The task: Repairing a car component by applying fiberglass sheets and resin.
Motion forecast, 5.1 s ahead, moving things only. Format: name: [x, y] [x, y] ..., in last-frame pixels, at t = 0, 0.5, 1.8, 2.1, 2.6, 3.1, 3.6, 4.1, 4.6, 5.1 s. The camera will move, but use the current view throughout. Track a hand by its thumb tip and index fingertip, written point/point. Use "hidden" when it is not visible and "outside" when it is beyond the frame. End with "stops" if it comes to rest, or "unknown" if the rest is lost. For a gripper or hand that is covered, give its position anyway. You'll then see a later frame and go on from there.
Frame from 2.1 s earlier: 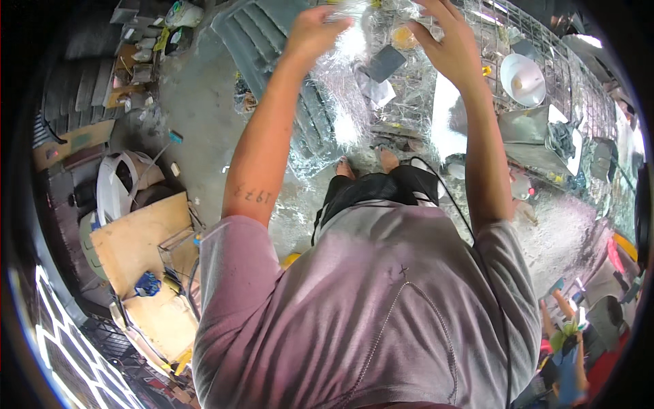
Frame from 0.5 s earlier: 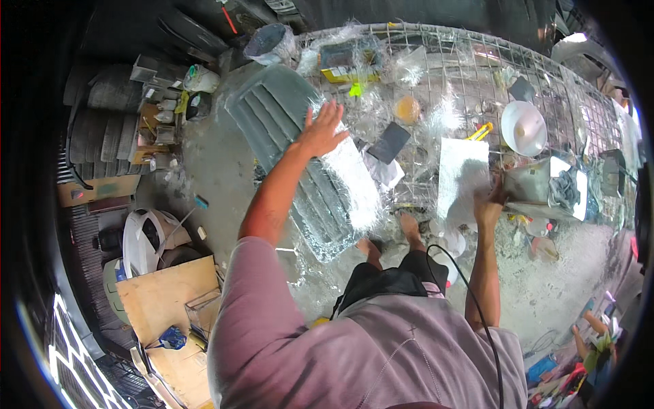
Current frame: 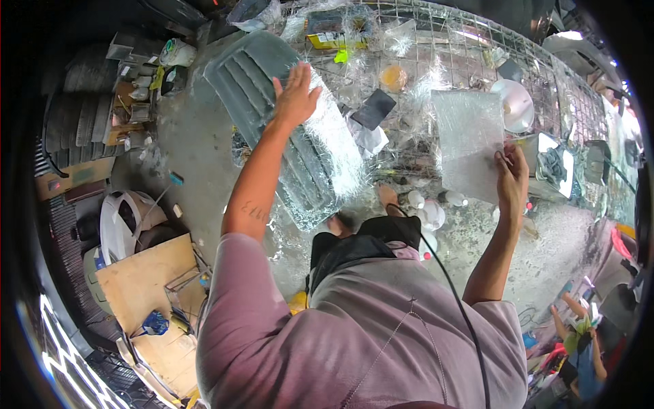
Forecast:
rectangular white fiberglass sheet: [469, 145] [393, 78] [165, 56] [185, 35] [275, 15] [293, 26] [350, 71] [418, 130] [371, 95] [371, 95]
frayed fiberglass patch: hidden hidden hidden hidden outside outside [318, 8] [330, 6] outside [268, 16]
left hand: [317, 89]/[307, 66] [196, 146]/[204, 134] [130, 61]/[132, 59] [141, 34]/[144, 34] outside outside [323, 47]/[335, 23] [310, 14]/[316, 9] outside outside
right hand: [497, 153]/[499, 143] [453, 75]/[461, 51] [152, 23]/[155, 16] [188, 5]/outside [288, 6]/[314, 10] [333, 11]/[367, 47] [435, 78]/[450, 99] [433, 173]/[432, 181] [305, 0]/[334, 2] [266, 22]/[289, 25]

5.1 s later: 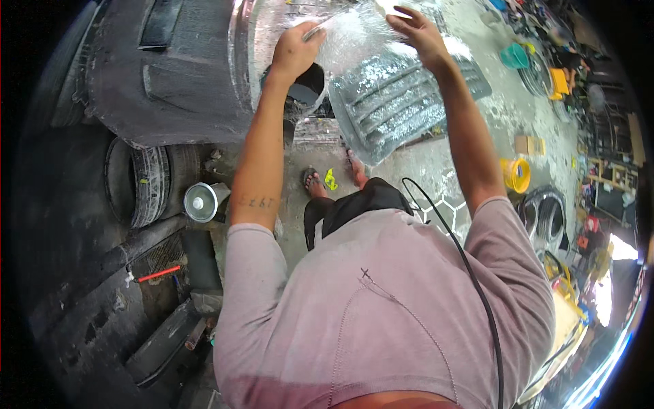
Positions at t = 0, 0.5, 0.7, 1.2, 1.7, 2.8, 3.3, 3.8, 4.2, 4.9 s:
frayed fiberglass patch: [356, 36] [381, 71] [376, 66] [309, 52] [371, 24] [356, 37] [385, 57] [385, 60] [372, 64] [372, 64]
small fiberglass tuft: hidden hidden hidden [486, 210] [483, 192] hidden hidden hidden [503, 221] [406, 45]
left hand: [326, 32]/[319, 25] [366, 50]/[361, 48] [349, 37]/[346, 40] [293, 64]/[292, 58] [356, 45]/[357, 37] [365, 55]/[360, 52] [363, 65]/[365, 63] [363, 74]/[359, 67] [398, 67]/[382, 49] [404, 35]/[396, 35]
right hand: [390, 20]/[390, 13] [403, 50]/[403, 53] [409, 47]/[406, 49] [487, 214]/[487, 213] [485, 198]/[485, 194] [493, 226]/[493, 224] [496, 231]/[496, 229] [495, 234]/[495, 233] [513, 219]/[513, 218] [424, 36]/[417, 27]

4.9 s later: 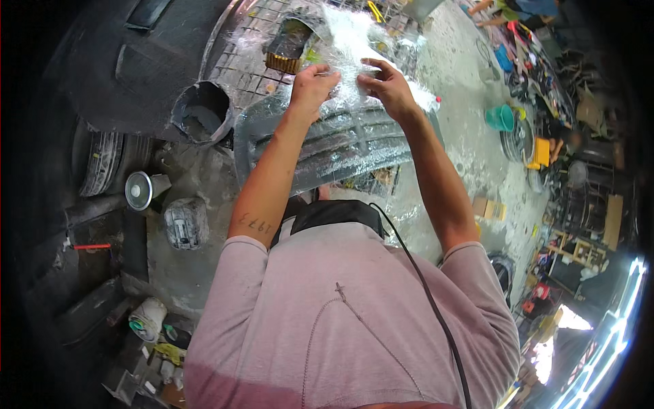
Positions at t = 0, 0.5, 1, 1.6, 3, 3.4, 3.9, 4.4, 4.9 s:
rectangular white fiberglass sheet: [353, 36] [353, 36] [353, 36] [365, 42] [289, 58] [313, 59] [280, 71] [118, 178] [200, 299]
torn white fiberglass piece: hidden hidden hidden hidden outside [372, 38] stops
thin fiberglass patch: hidden hidden hidden hidden hidden hidden hidden [343, 82] [302, 83]
left hand: [338, 72]/[335, 70] [344, 76]/[342, 68] [346, 103]/[344, 96] [345, 43]/[340, 51] outside [304, 14]/[293, 5] [290, 13]/[265, 18] [94, 168]/[98, 167] [184, 289]/[187, 293]
right hand: [362, 76]/[362, 64] [367, 84]/[369, 85] [360, 96]/[366, 88] [422, 181]/[422, 176] [400, 13]/[399, 13] [349, 15]/outside outside [367, 61]/[366, 63] [329, 71]/[334, 67]

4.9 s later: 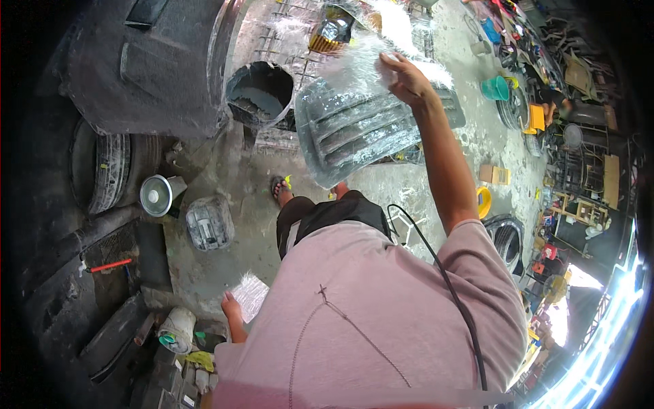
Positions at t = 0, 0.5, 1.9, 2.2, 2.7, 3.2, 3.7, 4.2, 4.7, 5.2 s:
rectangular white fiberglass sheet: [248, 296] [245, 293] [259, 175] [271, 165] [215, 265] [314, 341] [318, 338] [325, 334] [247, 230] [255, 296]
thin fiberglass patch: [358, 65] [334, 92] hidden hidden [339, 90] hidden hidden hidden hidden hidden
wispy fiberglass patch: hidden hidden hidden hidden [411, 78] [336, 89] [323, 100] [322, 97] stops
left hand: [225, 289]/[228, 293] [220, 285]/[225, 289] [259, 129]/[252, 141] [265, 123]/[261, 128] [184, 248]/[189, 252] [297, 341]/[303, 344] [354, 340]/[360, 343] [291, 343]/[293, 343] [228, 199]/[222, 206] [236, 279]/[239, 291]
right hand: [383, 55]/[381, 52] [357, 79]/[360, 77] [328, 77]/[326, 75] [318, 95]/[318, 94] [424, 73]/[423, 64] [329, 76]/[321, 71] [321, 87]/[308, 83] [320, 79]/[312, 72] [239, 195]/[228, 181] [335, 88]/[343, 82]

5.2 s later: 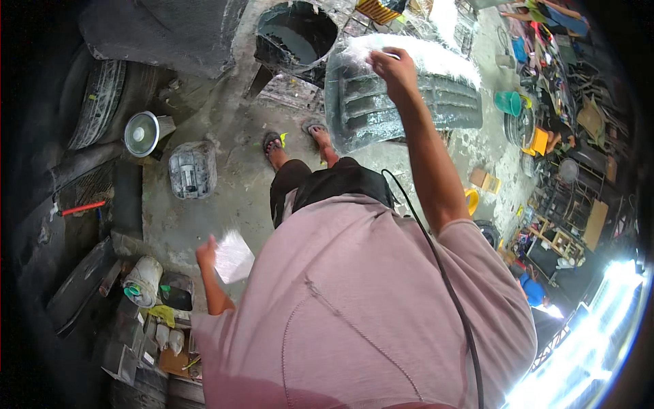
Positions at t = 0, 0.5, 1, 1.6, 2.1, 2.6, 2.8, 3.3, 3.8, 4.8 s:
rectangular white fiberglass sheet: [232, 256] [251, 261] [234, 165] [270, 131] [164, 83] [245, 262] [241, 253] [229, 230] [232, 224] [233, 233]
narrow fiberglass scrap: hidden hidden hidden hidden [374, 63] [374, 56] [365, 50] [347, 66] [343, 67] [351, 58]
left hand: [214, 235]/[214, 248] [232, 244]/[236, 251] [210, 177]/[200, 143] [260, 77]/[244, 79] [114, 93]/[123, 91] [237, 286]/[245, 285] [283, 291]/[292, 291] [207, 240]/[215, 242] [206, 225]/[217, 231] [209, 235]/[219, 240]
right hand: [373, 53]/[381, 49] [347, 46]/[354, 36] [271, 131]/[266, 96] [296, 97]/[284, 84] [408, 73]/[407, 64] [406, 52]/[398, 41] [397, 40]/[391, 35] [350, 78]/[350, 80] [349, 70]/[353, 74] [377, 52]/[390, 46]

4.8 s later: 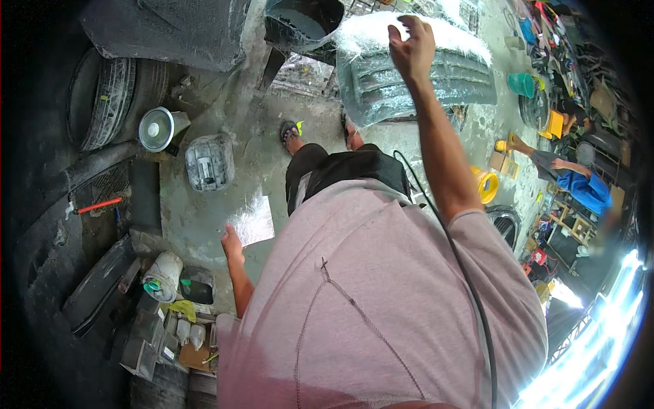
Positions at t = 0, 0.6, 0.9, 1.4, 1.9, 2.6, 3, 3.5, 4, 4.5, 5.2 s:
rectangular white fiberglass sheet: [252, 220] [260, 224] [232, 203] [285, 105] [363, 68] [478, 50] [505, 52] [462, 24] [465, 16] [283, 55] [230, 233]
left hand: [228, 223]/[238, 228] [235, 227]/[245, 230] [209, 205]/[219, 206] [251, 61]/[252, 63] [368, 37]/[344, 33] [503, 20]/[472, 9] [530, 40]/[503, 15] [482, 7]/[471, 3] outside [258, 42]/[241, 51] [206, 223]/[214, 225]
right hand: [385, 28]/[396, 22] [346, 43]/[345, 36] [353, 39]/[356, 23] [314, 88]/[323, 75] [431, 29]/[418, 1] [502, 23]/[492, 26] [526, 26]/[513, 29] outside [512, 9]/[486, 1] [476, 25]/[469, 22] [429, 94]/[418, 86]

